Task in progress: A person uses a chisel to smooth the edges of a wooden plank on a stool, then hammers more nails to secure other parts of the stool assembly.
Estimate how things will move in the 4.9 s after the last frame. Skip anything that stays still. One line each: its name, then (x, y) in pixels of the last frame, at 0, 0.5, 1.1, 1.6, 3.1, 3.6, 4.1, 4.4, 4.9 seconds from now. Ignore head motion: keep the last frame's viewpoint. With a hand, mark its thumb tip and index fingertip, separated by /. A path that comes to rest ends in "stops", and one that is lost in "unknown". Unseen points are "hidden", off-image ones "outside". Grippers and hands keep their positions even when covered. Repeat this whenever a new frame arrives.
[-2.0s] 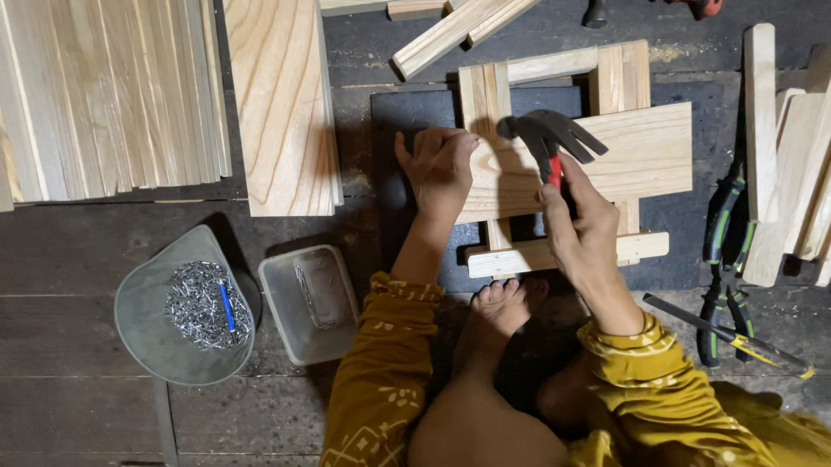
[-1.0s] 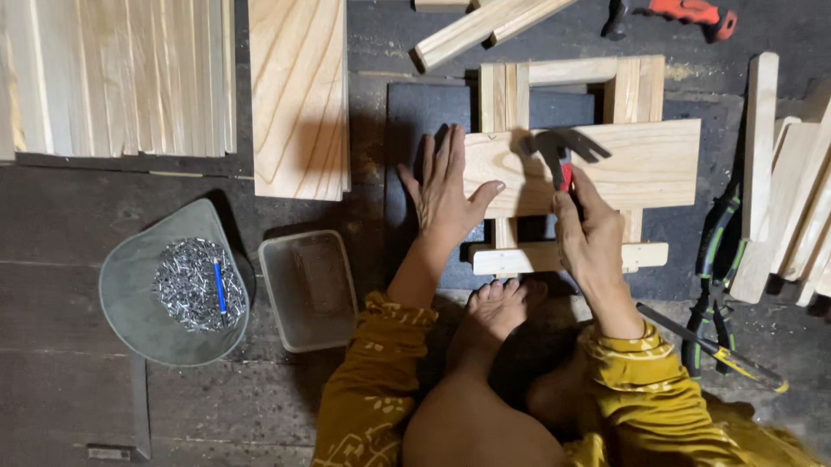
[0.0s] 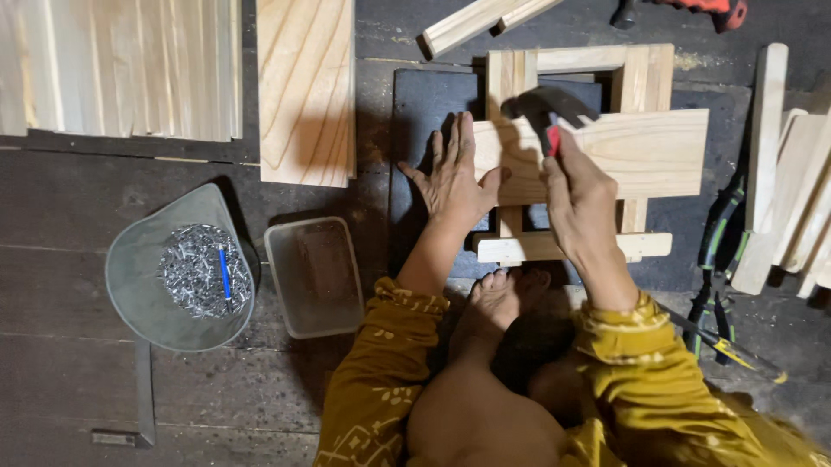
claw hammer with dark head and red-black handle: (549, 127) (562, 129) (624, 134) (626, 135) (623, 136) (626, 142) (611, 153) (581, 118) (609, 123)
right hand: (544, 163)/(545, 133) (557, 165)/(558, 143) (605, 175)/(583, 161) (611, 179)/(600, 157) (597, 182)/(572, 194) (595, 182)/(564, 193) (569, 191)/(550, 184) (571, 160)/(550, 176) (604, 169)/(573, 175)

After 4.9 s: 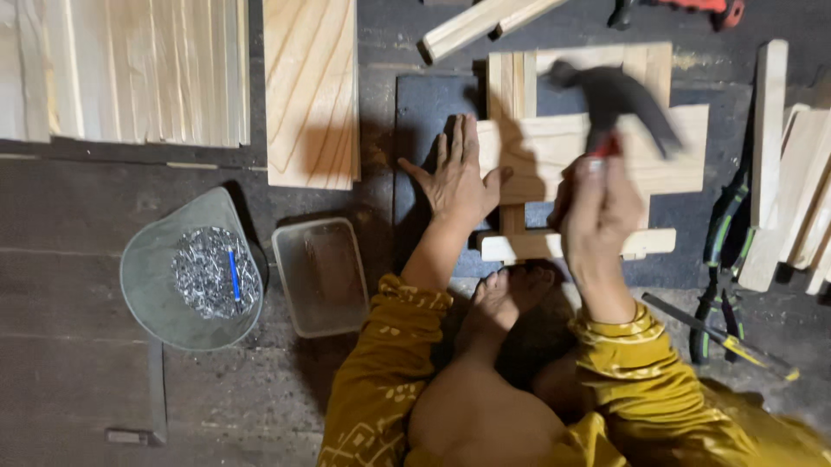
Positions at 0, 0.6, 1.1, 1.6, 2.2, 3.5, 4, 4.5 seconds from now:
claw hammer with dark head and red-black handle: (605, 119) (620, 129) (582, 151) (627, 243) (663, 249) (696, 276) (696, 276) (718, 281)
left hand: (496, 172)/(469, 116) (492, 177)/(468, 115) (495, 175)/(470, 116) (347, 235)/(346, 227) (328, 267)/(332, 271) (307, 267)/(306, 262) (391, 230)/(401, 218) (288, 283)/(279, 268)
right hand: (601, 165)/(571, 171) (603, 177)/(569, 189) (551, 187)/(556, 177) (613, 259)/(622, 278) (646, 262)/(660, 250) (687, 291)/(690, 284) (681, 292)/(686, 283) (702, 293)/(697, 292)

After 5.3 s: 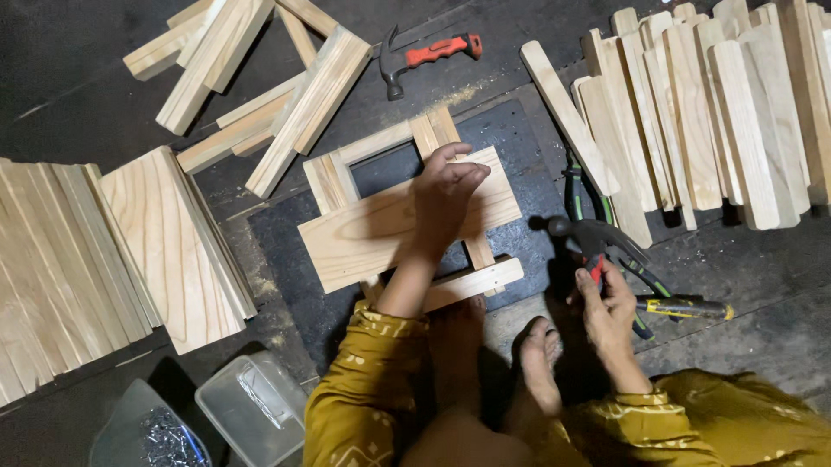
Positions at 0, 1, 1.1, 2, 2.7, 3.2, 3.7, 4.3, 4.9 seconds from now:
claw hammer with dark head and red-black handle: (595, 256) (591, 242) (588, 234) (540, 201) (489, 171) (520, 178) (513, 169) (489, 172) (520, 157)
left hand: (484, 166)/(482, 166) (456, 158)/(455, 156) (456, 157)/(454, 156) (459, 160)/(459, 166) (451, 161)/(453, 169) (444, 171)/(441, 152) (439, 193)/(426, 162) stops
right hand: (584, 273)/(584, 263) (582, 261)/(584, 251) (577, 257)/(578, 246) (547, 218)/(535, 226) (490, 194)/(495, 192) (517, 207)/(513, 199) (502, 203)/(500, 196) (489, 206)/(494, 198) (509, 195)/(508, 201)

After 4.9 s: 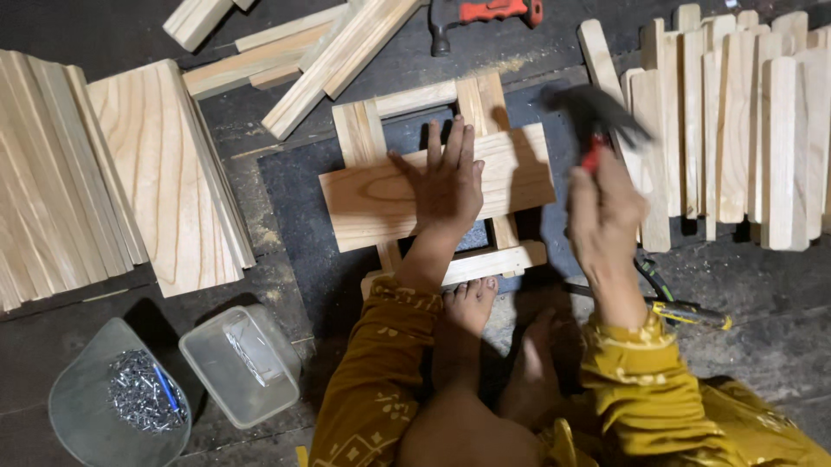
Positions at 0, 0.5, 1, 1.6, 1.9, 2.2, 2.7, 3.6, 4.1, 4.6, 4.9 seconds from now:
claw hammer with dark head and red-black handle: (593, 134) (606, 135) (623, 132) (592, 153) (598, 136) (532, 144) (548, 145) (540, 154) (537, 150) (546, 147) (631, 141)
left hand: (478, 163)/(469, 128) (478, 162)/(468, 128) (478, 163)/(469, 128) (476, 164)/(468, 130) (478, 163)/(468, 127) (482, 219)/(460, 177) (471, 217)/(460, 181) stops
right hand: (573, 172)/(568, 179) (587, 174)/(579, 175) (599, 169)/(580, 177) (565, 180)/(562, 188) (580, 172)/(571, 175) (529, 180)/(534, 162) (538, 174)/(543, 155) (530, 183)/(534, 182) (522, 181)/(530, 166) (535, 174)/(543, 159) (598, 176)/(575, 181)

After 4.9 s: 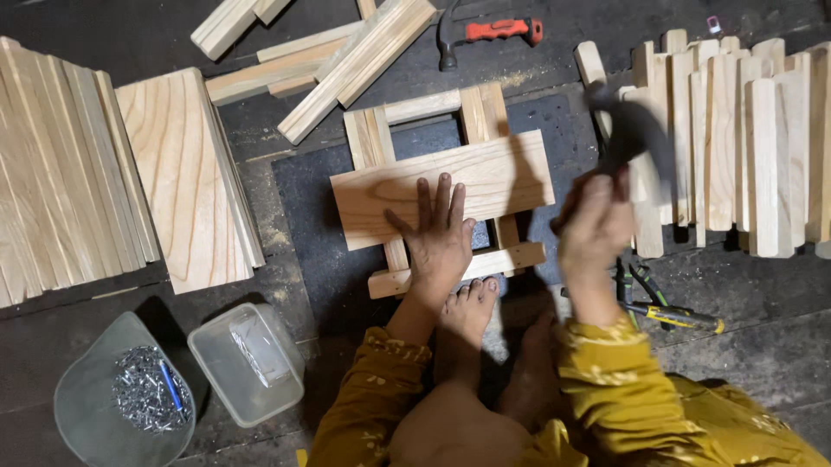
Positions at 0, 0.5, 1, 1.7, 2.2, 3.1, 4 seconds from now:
claw hammer with dark head and red-black handle: (625, 147) (609, 148) (574, 154) (550, 158) (594, 229) (636, 242) (599, 203)
left hand: (473, 217)/(464, 186) (474, 216)/(465, 185) (475, 218)/(464, 186) (405, 251)/(401, 230) (306, 370)/(283, 356) (257, 345)/(257, 345) (555, 236)/(558, 213)
right hand: (595, 178)/(573, 184) (581, 182)/(578, 172) (569, 185)/(569, 179) (559, 182)/(555, 170) (596, 249)/(589, 272) (636, 262)/(619, 279) (565, 238)/(585, 220)

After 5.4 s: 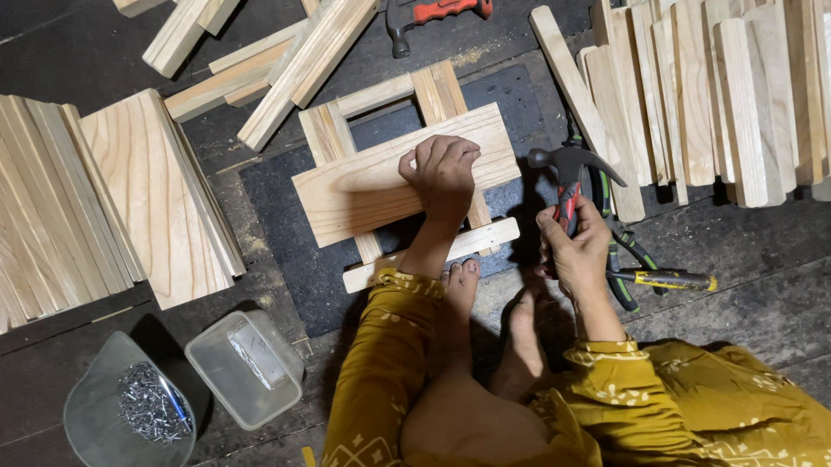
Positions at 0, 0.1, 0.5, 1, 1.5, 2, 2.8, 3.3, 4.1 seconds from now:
claw hammer with dark head and red-black handle: (569, 185) (568, 185) (560, 182) (519, 155) (514, 157) (555, 139) (520, 149) (535, 142) (510, 163)
left hand: (476, 147)/(475, 152) (477, 146)/(475, 151) (479, 149)/(475, 153) (466, 150)/(471, 155) (468, 153)/(473, 149) (442, 191)/(428, 167) stops
right hand: (542, 215)/(552, 209) (541, 214)/(550, 209) (549, 205)/(551, 199) (516, 186)/(514, 179) (516, 183)/(512, 175) (558, 179)/(543, 185) (521, 184)/(520, 176) (532, 178)/(532, 163) (507, 192)/(511, 181)

